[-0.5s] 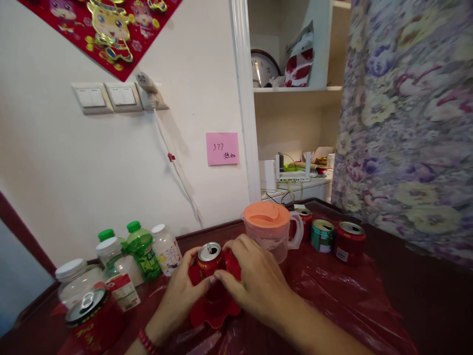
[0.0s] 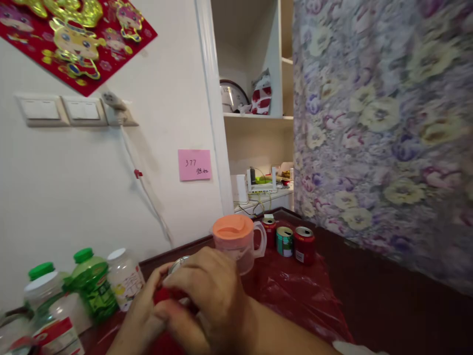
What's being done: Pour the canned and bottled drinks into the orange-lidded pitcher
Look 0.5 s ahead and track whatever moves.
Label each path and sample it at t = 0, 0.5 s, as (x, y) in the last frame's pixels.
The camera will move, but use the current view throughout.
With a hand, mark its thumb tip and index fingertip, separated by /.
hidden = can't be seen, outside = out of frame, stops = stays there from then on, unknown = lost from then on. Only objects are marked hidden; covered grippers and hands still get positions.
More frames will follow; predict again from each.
right hand: (159, 311)/(165, 289) (182, 266)/(183, 259)

